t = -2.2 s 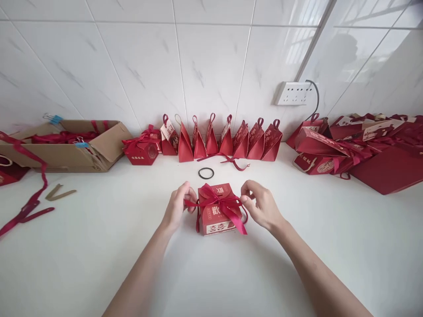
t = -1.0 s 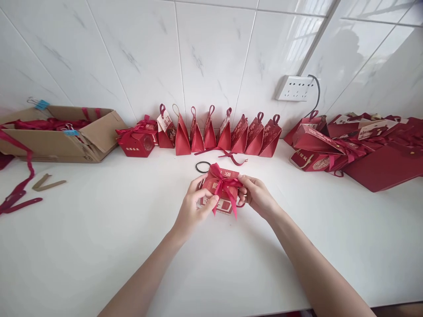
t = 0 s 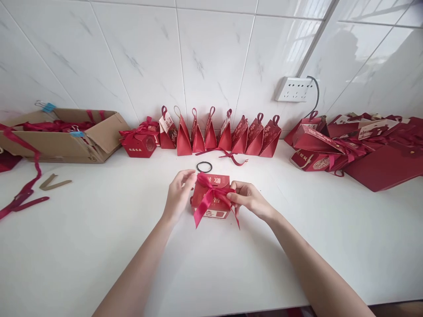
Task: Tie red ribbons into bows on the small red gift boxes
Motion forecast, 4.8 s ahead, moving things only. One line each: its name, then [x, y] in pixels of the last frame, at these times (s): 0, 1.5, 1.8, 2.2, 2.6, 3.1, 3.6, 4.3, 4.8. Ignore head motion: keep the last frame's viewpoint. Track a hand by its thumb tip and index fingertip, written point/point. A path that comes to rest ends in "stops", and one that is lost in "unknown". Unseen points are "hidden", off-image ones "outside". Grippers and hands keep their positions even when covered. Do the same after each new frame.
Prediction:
red gift box with cream label and ribbon bow: [212, 196] [216, 197] [215, 197] [214, 187] [215, 185] [214, 186] [214, 185] [225, 170] [410, 175]
left hand: [195, 174]/[195, 177] [199, 182]/[193, 182] [201, 180]/[198, 189] [211, 190]/[208, 196] [221, 202]/[223, 206] [194, 179]/[193, 185] [209, 185]/[196, 171] [212, 188]/[206, 173] unknown
right hand: [225, 194]/[233, 197] [230, 181]/[233, 193] [227, 206]/[230, 173] [219, 204]/[229, 165] [217, 205]/[234, 166] [218, 203]/[233, 167] [219, 202]/[231, 167] [226, 188]/[246, 155] [401, 200]/outside

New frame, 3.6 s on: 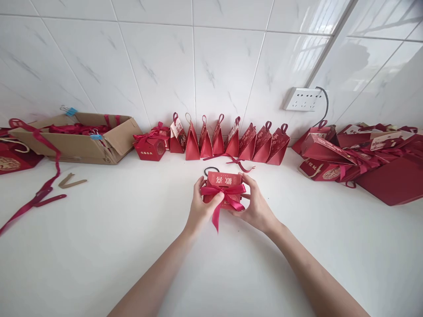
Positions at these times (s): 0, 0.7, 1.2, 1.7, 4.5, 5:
red gift box with cream label and ribbon bow: [223, 190] [234, 176] outside hidden hidden hidden
left hand: [219, 190]/[205, 176] [221, 194]/[214, 179] unknown
right hand: [228, 208]/[241, 174] [235, 194]/[256, 162] [420, 216]/outside unknown

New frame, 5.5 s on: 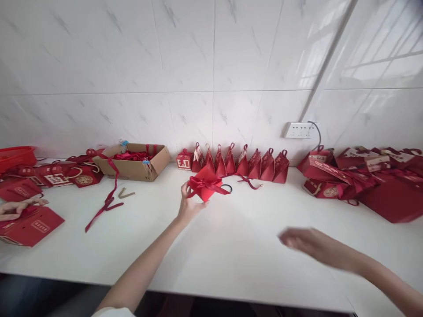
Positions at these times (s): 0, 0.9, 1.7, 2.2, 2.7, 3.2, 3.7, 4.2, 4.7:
red gift box with gold lettering and ribbon bow: [205, 185] [242, 210] [244, 215] [245, 216] [244, 219] stops
left hand: [208, 201]/[191, 182] [237, 202]/[229, 187] [233, 201]/[220, 209] [230, 197]/[228, 200] [233, 197]/[230, 198] [243, 208]/[235, 199] [242, 205]/[232, 198] [233, 199]/[223, 208] [229, 197]/[221, 207]
right hand: [279, 234]/[275, 232] [239, 185]/[239, 188] [255, 197]/[255, 204] [257, 218]/[254, 221] [258, 234]/[241, 227] [261, 217]/[259, 230] [251, 209]/[256, 218] [251, 216]/[257, 227] [255, 218]/[258, 223]

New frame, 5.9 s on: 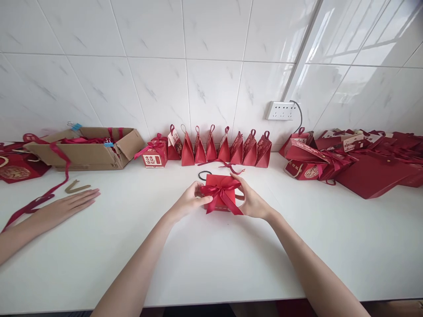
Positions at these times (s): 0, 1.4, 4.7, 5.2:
red gift box with gold lettering and ribbon bow: [220, 194] [244, 176] hidden hidden
left hand: [213, 196]/[207, 191] [203, 186]/[203, 193] outside outside
right hand: [228, 211]/[228, 174] [262, 180]/[245, 178] [285, 172]/[287, 173] [161, 178]/[164, 176]

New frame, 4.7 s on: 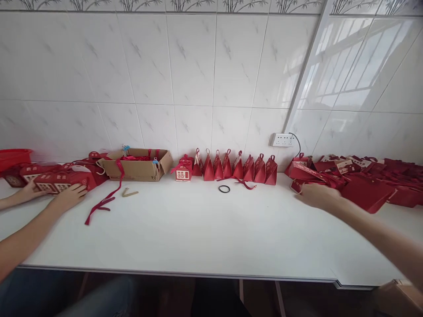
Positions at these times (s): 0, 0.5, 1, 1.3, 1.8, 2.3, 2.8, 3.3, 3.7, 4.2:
red gift box with double-happiness label and ribbon bow: [184, 171] [184, 171] [184, 173] [185, 173] [181, 185] [194, 220] [207, 220] [244, 210] stops
left hand: [92, 190]/[83, 200] [94, 191]/[87, 198] [143, 215]/[149, 218] [185, 235]/[189, 236] [183, 230]/[186, 233] [165, 206]/[166, 210] [201, 204]/[200, 205] [238, 191]/[233, 196] [240, 196]/[233, 201] [236, 191]/[231, 199]
right hand: [291, 185]/[293, 186] [194, 187]/[195, 186] [190, 177]/[186, 172] [186, 175]/[185, 169] [186, 184]/[182, 179] [205, 221]/[197, 212] [211, 205]/[214, 203] [251, 194]/[254, 198] [255, 198]/[256, 201] [254, 192]/[258, 204]

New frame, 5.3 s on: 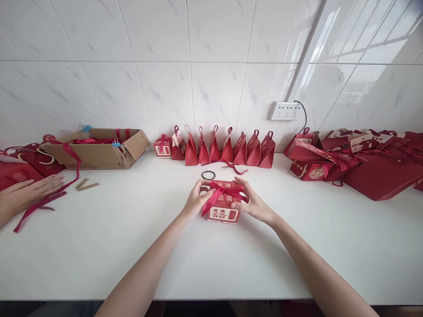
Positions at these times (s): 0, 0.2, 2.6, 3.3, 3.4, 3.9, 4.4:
red gift box with double-happiness label and ribbon bow: [223, 202] [223, 202] [236, 203] [232, 187] [231, 188] [230, 189] [227, 192]
left hand: [215, 189]/[211, 187] [211, 187]/[211, 186] [218, 192]/[220, 193] [202, 190]/[204, 184] [207, 184]/[204, 183] [213, 188]/[214, 184] [214, 188]/[208, 191]
right hand: [231, 202]/[234, 178] [230, 211]/[232, 179] unknown

